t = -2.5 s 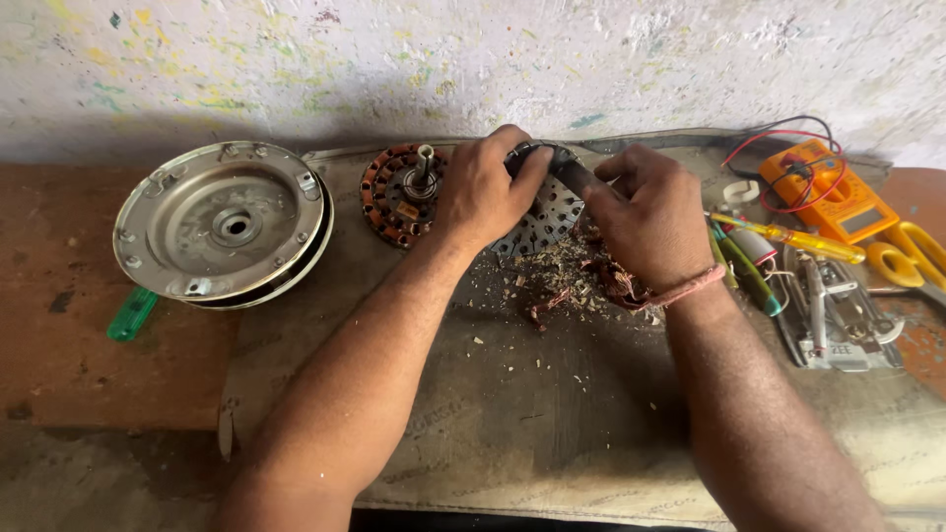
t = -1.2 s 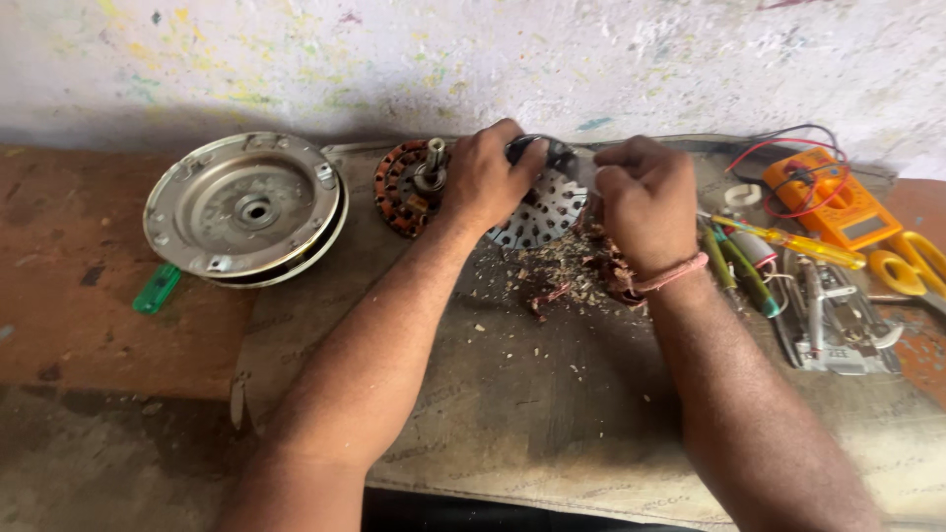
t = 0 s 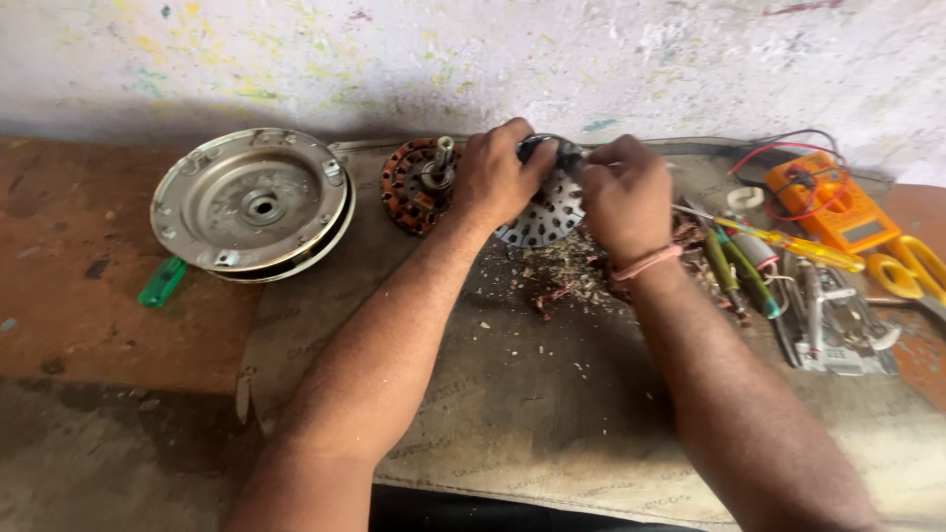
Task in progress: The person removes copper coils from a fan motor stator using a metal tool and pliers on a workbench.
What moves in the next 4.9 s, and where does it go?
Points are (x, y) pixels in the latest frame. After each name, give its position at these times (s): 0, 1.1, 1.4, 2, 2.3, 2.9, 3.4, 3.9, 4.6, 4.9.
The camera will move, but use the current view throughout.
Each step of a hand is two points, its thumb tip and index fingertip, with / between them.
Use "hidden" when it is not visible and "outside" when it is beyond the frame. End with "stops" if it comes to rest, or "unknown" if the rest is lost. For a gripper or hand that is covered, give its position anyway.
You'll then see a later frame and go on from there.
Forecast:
flat metal file: (579, 164) (586, 168) (579, 163) (572, 160) (583, 166) (580, 139) (566, 158) (556, 162) (564, 156) (568, 153)
left hand: (551, 146)/(533, 153) (551, 142)/(533, 151) (548, 142)/(531, 154) (551, 147)/(534, 156) (548, 145)/(531, 158) (526, 135)/(528, 141) (529, 134)/(529, 142) (523, 131)/(552, 132) stops
right hand: (591, 164)/(591, 159) (600, 171)/(599, 161) (586, 167)/(589, 165) (581, 162)/(578, 162) (596, 165)/(600, 159) (591, 158)/(590, 144) (573, 168)/(575, 161) (541, 200)/(560, 162) (559, 159)/(579, 150) (533, 163)/(559, 137)

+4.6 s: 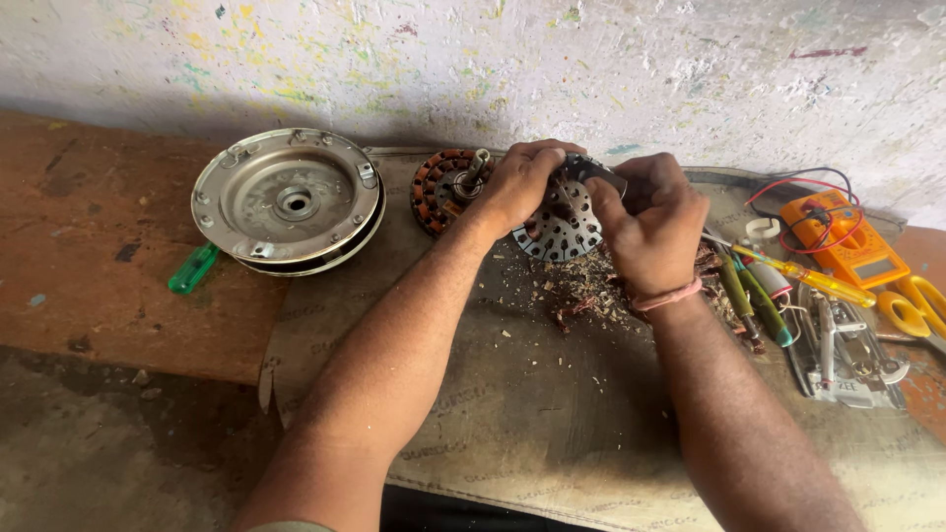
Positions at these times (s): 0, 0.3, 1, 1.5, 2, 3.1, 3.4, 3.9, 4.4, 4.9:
flat metal file: (605, 177) (608, 175) (599, 178) (595, 169) (598, 172) (608, 181) (617, 185) (698, 177) (700, 200) (661, 198)
left hand: (555, 152)/(585, 158) (554, 150)/(581, 160) (564, 150)/(560, 169) (566, 151)/(563, 166) (562, 151)/(559, 169) (567, 153)/(565, 171) (567, 153)/(567, 167) (557, 156)/(560, 175) (579, 160)/(565, 172) (580, 159)/(567, 175)
right hand: (599, 180)/(619, 172) (574, 181)/(600, 159) (624, 169)/(610, 177) (614, 166)/(606, 168) (612, 170)/(604, 172) (620, 182)/(618, 179) (649, 188)/(637, 186) (733, 169)/(720, 166) (682, 176)/(677, 191) (645, 175)/(646, 186)

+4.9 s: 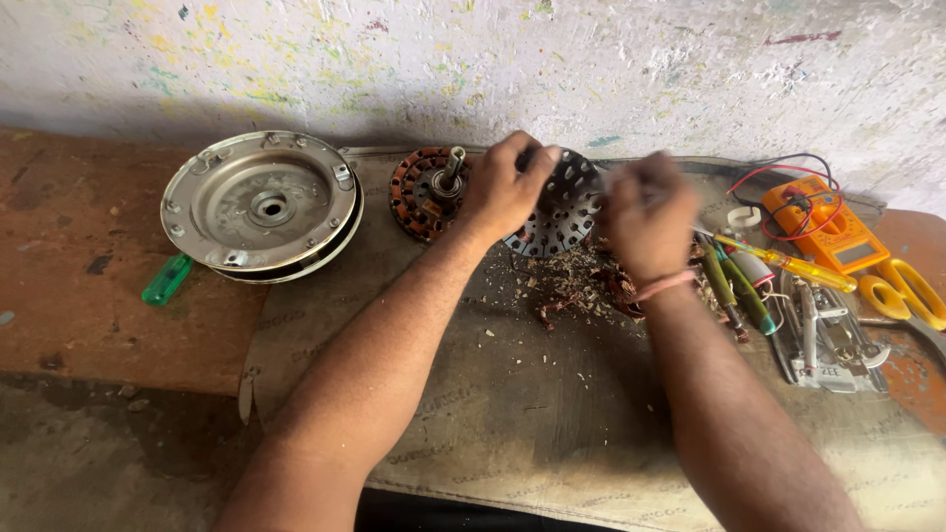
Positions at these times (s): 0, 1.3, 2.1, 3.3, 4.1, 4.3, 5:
flat metal file: (633, 189) (608, 193) (631, 188) stops
left hand: (552, 154)/(541, 169) (552, 160)/(538, 170) (548, 161)/(534, 169) (572, 164)/(547, 147) (560, 175)/(543, 174) stops
right hand: (616, 167)/(618, 178) (615, 185)/(611, 190) (652, 184)/(639, 192) (601, 175)/(603, 177) (623, 178)/(620, 179) (620, 182)/(617, 184) (611, 179)/(613, 177)

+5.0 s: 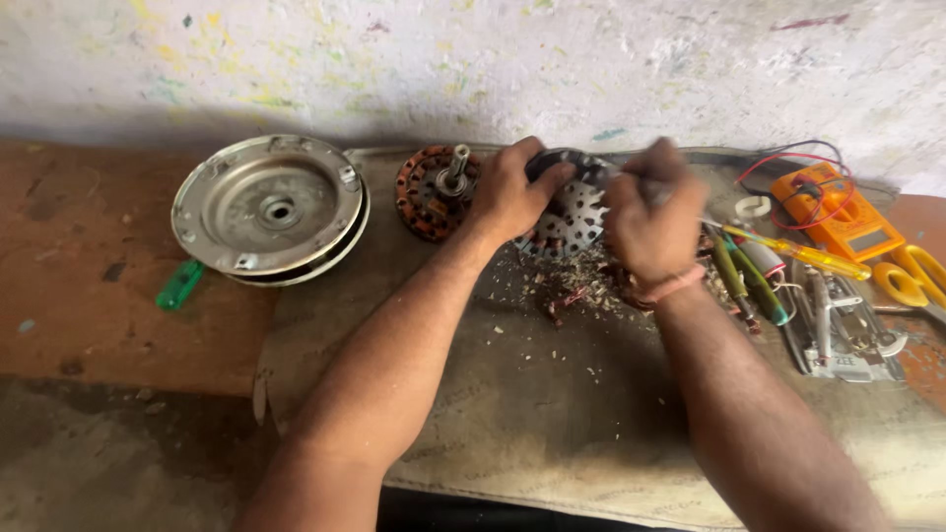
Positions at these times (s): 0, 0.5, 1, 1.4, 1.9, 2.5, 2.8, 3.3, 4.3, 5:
grey slotted stator core: (563, 205) (563, 206) (556, 202) (558, 194) (556, 193) (566, 221) (569, 231) (560, 233) (572, 229) (567, 227)
flat metal file: (628, 185) (714, 141) (645, 121) (648, 115) (648, 118) (639, 137) (634, 278) (604, 260) (598, 278) (584, 272)
left hand: (568, 167)/(551, 172) (566, 174)/(552, 174) (541, 205)/(536, 180) (557, 169)/(531, 179) (556, 154)/(535, 172) (570, 219)/(539, 173) (564, 237)/(537, 243) (566, 237)/(542, 246) (568, 237)/(558, 239) (559, 225)/(560, 252)
right hand: (614, 172)/(616, 170) (743, 132)/(741, 140) (630, 184)/(644, 99) (639, 164)/(638, 129) (639, 157)/(637, 126) (646, 170)/(672, 108) (634, 309)/(652, 274) (608, 302)/(621, 263) (599, 311)/(618, 266) (570, 332)/(598, 274)

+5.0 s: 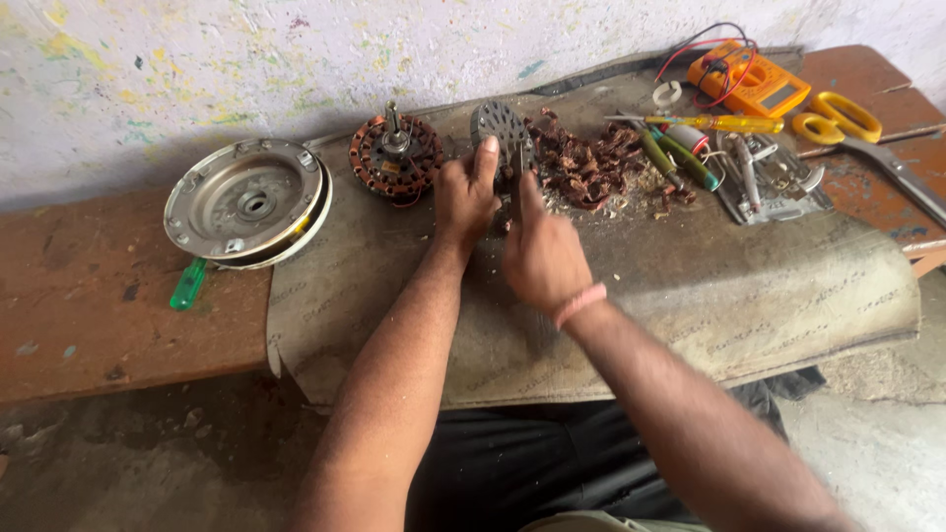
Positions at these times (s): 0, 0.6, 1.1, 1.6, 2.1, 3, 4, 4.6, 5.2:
flat metal file: (522, 177) (523, 179) (561, 153) (541, 149) (526, 155) (525, 167) (517, 142) (558, 135) (516, 139)
left hand: (490, 142)/(503, 171) (495, 145)/(502, 165) (488, 141)/(490, 179) (507, 155)/(504, 158) (493, 119)/(468, 97) (491, 118)/(481, 81) (484, 126)/(476, 93) stops
right hand: (523, 231)/(537, 178) (527, 216)/(535, 167) (566, 202)/(578, 136) (540, 191)/(556, 136) (527, 201)/(539, 145) (531, 212)/(538, 158) (523, 185)/(534, 137) (561, 180)/(575, 125) (523, 182)/(536, 130)

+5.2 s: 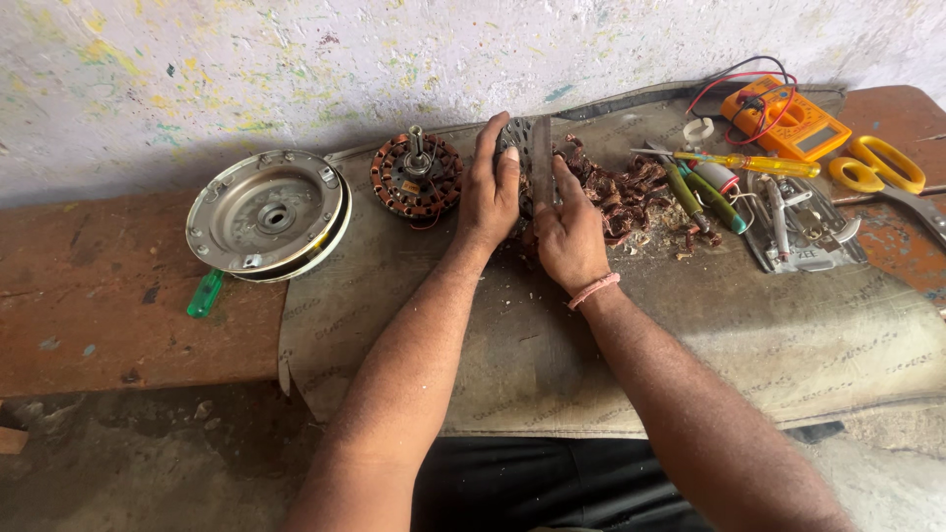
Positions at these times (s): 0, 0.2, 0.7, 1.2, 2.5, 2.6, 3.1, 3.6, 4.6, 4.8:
flat metal file: (542, 167) (543, 167) (543, 192) (564, 162) (541, 217) (547, 239) (546, 170) stops
right hand: (547, 212)/(564, 158) (545, 210)/(562, 161) (546, 230)/(555, 178) (566, 211)/(584, 152) (547, 262)/(557, 202) (558, 288)/(560, 227) (551, 209)/(565, 156) (547, 209)/(557, 158) stops

